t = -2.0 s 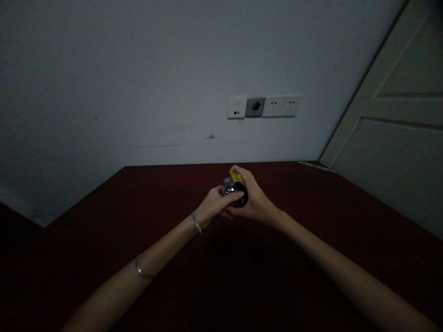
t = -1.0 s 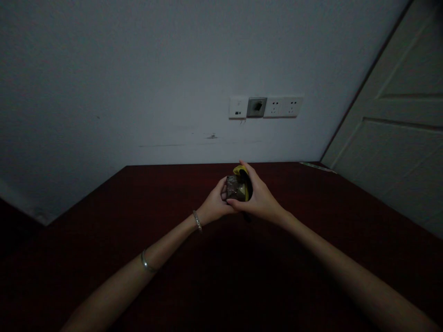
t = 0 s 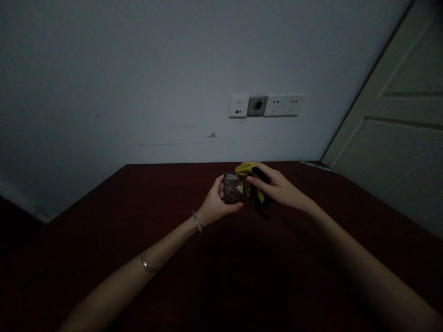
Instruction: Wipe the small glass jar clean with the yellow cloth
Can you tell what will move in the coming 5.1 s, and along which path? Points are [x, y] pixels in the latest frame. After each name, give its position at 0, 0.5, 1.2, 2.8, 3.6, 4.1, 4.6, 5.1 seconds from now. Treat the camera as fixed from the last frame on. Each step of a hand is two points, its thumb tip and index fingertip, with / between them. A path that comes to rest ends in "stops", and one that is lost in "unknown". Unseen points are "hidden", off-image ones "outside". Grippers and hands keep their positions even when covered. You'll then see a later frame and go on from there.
small glass jar: [234, 188] [233, 187] [236, 190] [235, 196] [236, 197] [237, 198] [243, 203] [243, 205]
yellow and black cloth: [253, 182] [253, 181] [254, 181] [252, 188] [246, 190] [251, 185] [244, 189] [246, 193]
right hand: [249, 179]/[239, 166] [246, 178]/[239, 169] [248, 179]/[239, 171] [253, 193]/[237, 186] [252, 193]/[237, 190] [259, 191]/[242, 185] [249, 192]/[237, 188] [253, 195]/[240, 194]

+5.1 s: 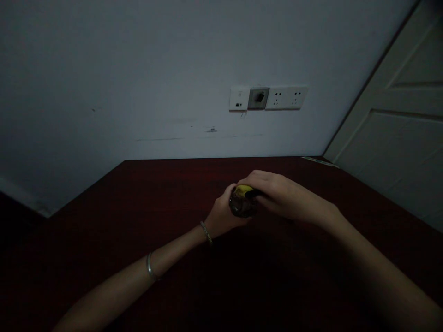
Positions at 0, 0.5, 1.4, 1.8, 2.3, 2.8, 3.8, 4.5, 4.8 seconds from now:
small glass jar: [242, 203] [241, 199] [234, 192] [234, 193] [234, 195] [228, 191] [230, 183] [228, 181] [226, 181]
yellow and black cloth: [246, 191] [242, 179] [251, 167] [235, 179] [232, 186] [229, 191] [238, 177] [246, 174] [245, 184]
left hand: [252, 218]/[240, 187] [251, 217]/[239, 185] [247, 209]/[231, 181] [248, 208]/[234, 181] [247, 207]/[234, 180] [244, 202]/[230, 178] [243, 196]/[231, 176] [243, 195]/[232, 181] [240, 194]/[229, 178]
right hand: [254, 194]/[239, 192] [248, 183]/[241, 187] [250, 171]/[236, 171] [243, 183]/[227, 174] [239, 189]/[226, 181] [240, 194]/[222, 184] [250, 183]/[229, 169] [254, 179]/[235, 167] [247, 188]/[232, 182]

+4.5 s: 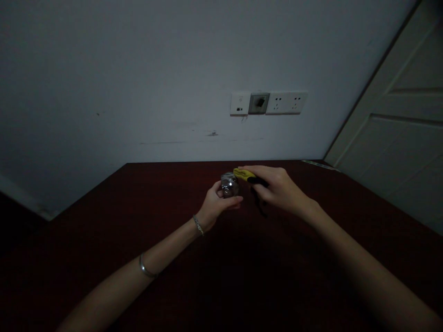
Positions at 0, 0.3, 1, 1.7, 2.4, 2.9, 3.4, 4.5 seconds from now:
small glass jar: [230, 184] [227, 184] [227, 191] [237, 191] [234, 187] [238, 187] [238, 187] [232, 192]
yellow and black cloth: [248, 177] [246, 188] [233, 195] [257, 172] [242, 182] [243, 178] [246, 179] [237, 179]
left hand: [244, 199]/[233, 184] [242, 198]/[230, 182] [246, 204]/[233, 185] [247, 209]/[237, 187] [243, 192]/[239, 193] [247, 196]/[242, 193] [246, 206]/[230, 177] [244, 205]/[227, 179]
right hand: [255, 182]/[237, 171] [249, 191]/[234, 185] [245, 197]/[227, 191] [259, 174]/[246, 162] [237, 215]/[231, 164] [237, 204]/[236, 159] [234, 198]/[238, 157] [238, 185]/[227, 173]

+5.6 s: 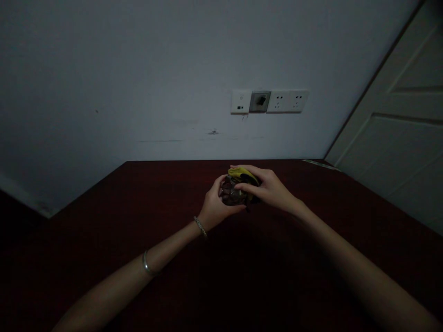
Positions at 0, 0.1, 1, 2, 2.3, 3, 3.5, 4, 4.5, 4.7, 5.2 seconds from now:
small glass jar: [233, 191] [233, 192] [230, 185] [225, 184] [228, 184] [237, 174] [238, 177] [238, 179] [242, 184] [241, 182] [239, 181]
yellow and black cloth: [244, 176] [245, 178] [253, 173] [270, 170] [271, 168] [282, 162] [282, 162] [257, 171] [257, 168] [252, 172] [255, 170]
left hand: [246, 208]/[230, 177] [246, 208]/[230, 176] [243, 201]/[225, 176] [222, 183]/[229, 182] [217, 173]/[237, 184] [226, 159]/[249, 177] [228, 164]/[251, 184] [229, 164]/[253, 185] [233, 167]/[253, 186] [234, 166]/[252, 182] [230, 164]/[251, 185]
right hand: [237, 186]/[231, 168] [239, 184]/[232, 169] [250, 178]/[240, 167] [265, 167]/[258, 155] [266, 165]/[260, 153] [277, 153]/[274, 145] [277, 154]/[274, 147] [258, 176]/[247, 161] [259, 173]/[246, 160] [256, 177]/[241, 163] [260, 175]/[243, 161]

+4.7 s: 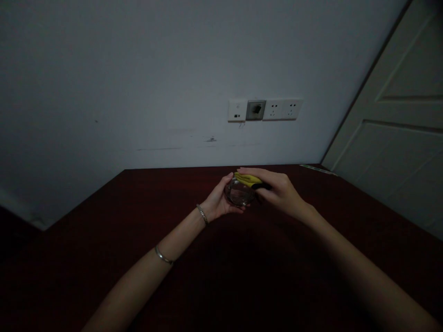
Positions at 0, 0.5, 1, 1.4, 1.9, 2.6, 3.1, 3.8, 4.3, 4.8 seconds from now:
small glass jar: [239, 191] [237, 189] [233, 184] [231, 181] [227, 178] [223, 175] [224, 175] [228, 175] [231, 173] [236, 173]
yellow and black cloth: [250, 182] [253, 179] [254, 179] [255, 179] [252, 182] [245, 185] [242, 192] stops
left hand: [232, 175]/[250, 190] [228, 172]/[250, 193] [222, 169]/[248, 187] [220, 168]/[246, 181] [217, 168]/[236, 176] [215, 166]/[232, 172] [215, 167]/[232, 174] [215, 166]/[237, 172] [218, 167]/[242, 176] [226, 168]/[247, 175]
right hand: [253, 186]/[239, 172] [258, 184]/[241, 170] [255, 182]/[242, 168] [257, 183]/[243, 169] [252, 186]/[240, 172] [250, 190]/[238, 176] [250, 193]/[234, 183] [241, 196]/[227, 192] [240, 201]/[226, 197] [241, 200]/[224, 196]

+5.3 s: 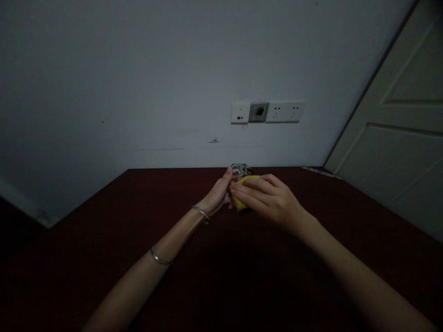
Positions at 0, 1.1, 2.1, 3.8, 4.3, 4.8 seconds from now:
small glass jar: [240, 172] [234, 181] [227, 178] [242, 175] [239, 189] [241, 188]
yellow and black cloth: [244, 192] [257, 186] [254, 189] [242, 198] [252, 188] [265, 182]
left hand: [232, 170]/[247, 178] [225, 171]/[241, 181] [217, 167]/[241, 175] [230, 168]/[248, 181] [234, 176]/[249, 185] [225, 171]/[256, 192]
right hand: [245, 198]/[230, 195] [262, 187]/[248, 174] [261, 190]/[249, 176] [243, 206]/[227, 202] [257, 190]/[243, 178] [268, 182]/[253, 171]

